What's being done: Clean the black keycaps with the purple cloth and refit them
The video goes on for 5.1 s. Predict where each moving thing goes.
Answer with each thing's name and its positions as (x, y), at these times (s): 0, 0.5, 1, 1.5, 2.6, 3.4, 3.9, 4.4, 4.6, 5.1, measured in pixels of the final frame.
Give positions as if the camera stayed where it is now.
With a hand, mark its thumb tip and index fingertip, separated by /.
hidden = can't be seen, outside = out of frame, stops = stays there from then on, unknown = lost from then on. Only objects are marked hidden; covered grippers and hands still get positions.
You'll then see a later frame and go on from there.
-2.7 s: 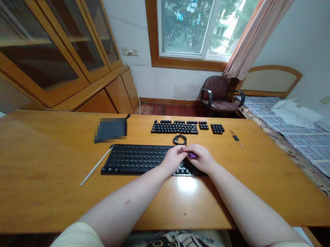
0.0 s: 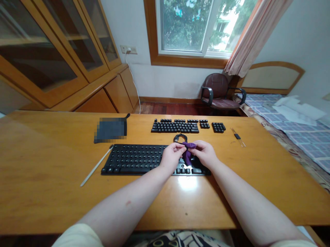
left hand: (187, 148)/(184, 148) (187, 149)/(185, 145) (186, 149)/(185, 142) (187, 149)/(185, 144) (185, 149)/(186, 145) (186, 150)/(186, 145) (187, 151)/(185, 145) (189, 154)/(186, 147) stops
right hand: (189, 149)/(189, 150) (191, 146)/(188, 143) (190, 147)/(188, 144) (188, 148)/(187, 146) (189, 151)/(187, 149) (189, 149)/(190, 150) (191, 146)/(190, 152) (187, 152)/(185, 149) (188, 151)/(186, 150) (188, 151)/(186, 147)

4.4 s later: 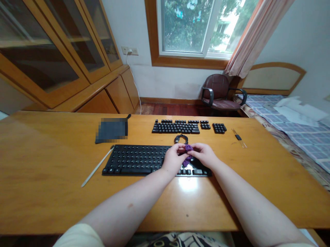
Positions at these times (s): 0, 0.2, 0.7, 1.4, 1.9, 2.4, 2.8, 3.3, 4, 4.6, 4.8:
purple cloth: (188, 154) (188, 154) (189, 154) (198, 151) (198, 154) (192, 162) (191, 163) (191, 162) (192, 166) (205, 144) hidden
black keyboard base: (156, 161) (156, 161) (156, 161) (156, 161) (156, 161) (156, 161) (156, 161) (156, 161) (164, 164) (176, 163) (178, 163)
coiled black cable: (181, 139) (181, 139) (181, 139) (181, 139) (181, 139) (181, 139) (181, 139) (181, 139) (181, 139) (198, 140) (199, 140)
small black keycap: (186, 148) (186, 148) (186, 149) (188, 147) (187, 152) (184, 164) (185, 165) hidden hidden hidden hidden
left hand: (190, 155)/(187, 148) (189, 155)/(187, 147) (189, 155)/(187, 148) (187, 150)/(188, 146) (187, 151)/(190, 146) (180, 146)/(185, 145) (181, 146)/(185, 145) (181, 146)/(185, 146) (184, 150)/(187, 150) (191, 162)/(189, 151) (196, 169)/(191, 153)
right hand: (188, 153)/(186, 150) (189, 152)/(187, 150) (188, 152)/(186, 148) (198, 148)/(196, 148) (189, 157)/(186, 153) (187, 168)/(185, 164) (187, 169)/(186, 166) (185, 166)/(185, 165) (184, 169)/(191, 171) (203, 142)/(202, 143) (206, 141)/(203, 140)

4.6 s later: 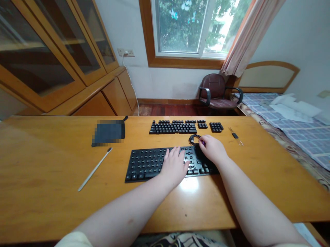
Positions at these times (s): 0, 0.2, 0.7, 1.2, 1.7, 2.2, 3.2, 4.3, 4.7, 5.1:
purple cloth: (203, 143) hidden hidden hidden hidden (217, 147) hidden (193, 152) (198, 145) (185, 148)
black keyboard base: (174, 163) (176, 163) (180, 162) (186, 157) (188, 155) stops
coiled black cable: (195, 140) (197, 140) (200, 139) (205, 137) (203, 134) stops
long black keycap: (193, 130) (193, 130) (193, 130) (193, 130) (193, 130) (193, 130) (192, 134) (183, 146) (179, 144) (180, 144)
left hand: (189, 161)/(186, 151) (194, 169)/(189, 153) (192, 175)/(195, 157) (191, 170)/(193, 156) (194, 167)/(196, 155) (194, 166)/(196, 155) (195, 169)/(196, 155) (184, 150)/(187, 145) (181, 144)/(179, 139) (183, 144)/(180, 140)
right hand: (200, 141)/(199, 143) (204, 141)/(201, 140) (202, 143)/(198, 141) (206, 138)/(202, 137) (197, 139)/(193, 133) (194, 137)/(191, 131) (194, 135)/(194, 135) (188, 151)/(186, 148) (203, 138)/(201, 130) (193, 143)/(186, 141)

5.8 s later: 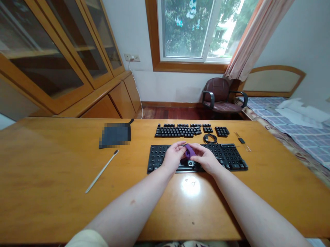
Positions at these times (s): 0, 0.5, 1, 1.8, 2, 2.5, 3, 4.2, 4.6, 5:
left hand: (187, 147)/(186, 143) (186, 146)/(184, 143) (192, 151)/(189, 148) (191, 153)/(189, 148) (189, 149)/(186, 145) (184, 145)/(180, 144) (189, 149)/(187, 142) (189, 149)/(186, 143) (190, 151)/(187, 141) (191, 154)/(190, 146)
right hand: (191, 159)/(189, 145) (191, 153)/(189, 144) (195, 148)/(193, 148) (199, 151)/(195, 148) (199, 147)/(196, 147) (202, 147)/(192, 149) (191, 156)/(189, 145) (190, 155)/(188, 150) (192, 153)/(189, 152) (196, 147)/(192, 144)

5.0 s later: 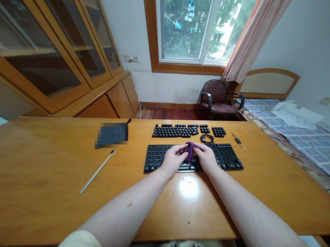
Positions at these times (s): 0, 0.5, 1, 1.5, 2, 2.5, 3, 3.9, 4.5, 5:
left hand: (188, 154)/(187, 146) (182, 150)/(186, 147) (184, 149)/(182, 142) (187, 152)/(185, 143) (186, 151)/(182, 142) (186, 151)/(182, 144) (186, 151)/(182, 144) (184, 157)/(185, 153) (183, 159)/(186, 156) (188, 153)/(185, 149)
right hand: (193, 147)/(189, 144) (190, 152)/(187, 148) (190, 151)/(187, 150) (187, 157)/(184, 150) (190, 152)/(187, 151) (188, 155)/(185, 152) (191, 150)/(187, 148) (186, 153)/(185, 146) (184, 157)/(185, 148) (196, 145)/(192, 139)

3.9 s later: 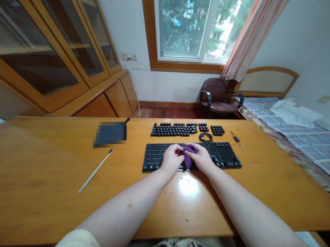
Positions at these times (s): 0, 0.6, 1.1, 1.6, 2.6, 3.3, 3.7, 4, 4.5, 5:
purple cloth: (189, 154) (188, 156) (191, 155) (195, 159) (211, 155) hidden hidden hidden hidden hidden
long black keycap: (183, 147) (183, 148) (185, 148) (185, 150) (198, 151) (201, 158) stops
left hand: (183, 156)/(184, 152) (182, 158)/(185, 155) (187, 152)/(183, 148) (186, 153)/(182, 149) (186, 155)/(190, 154) (194, 165)/(197, 157) (194, 166)/(197, 159) (195, 166)/(197, 159) (198, 175)/(202, 163) unknown
right hand: (185, 152)/(184, 145) (183, 156)/(184, 147) (194, 143)/(191, 138) (195, 148)/(193, 153) (206, 149)/(203, 145) (207, 159)/(204, 157) (207, 160)/(204, 158) (207, 161)/(205, 159) (207, 162)/(205, 160) (205, 158)/(204, 157)

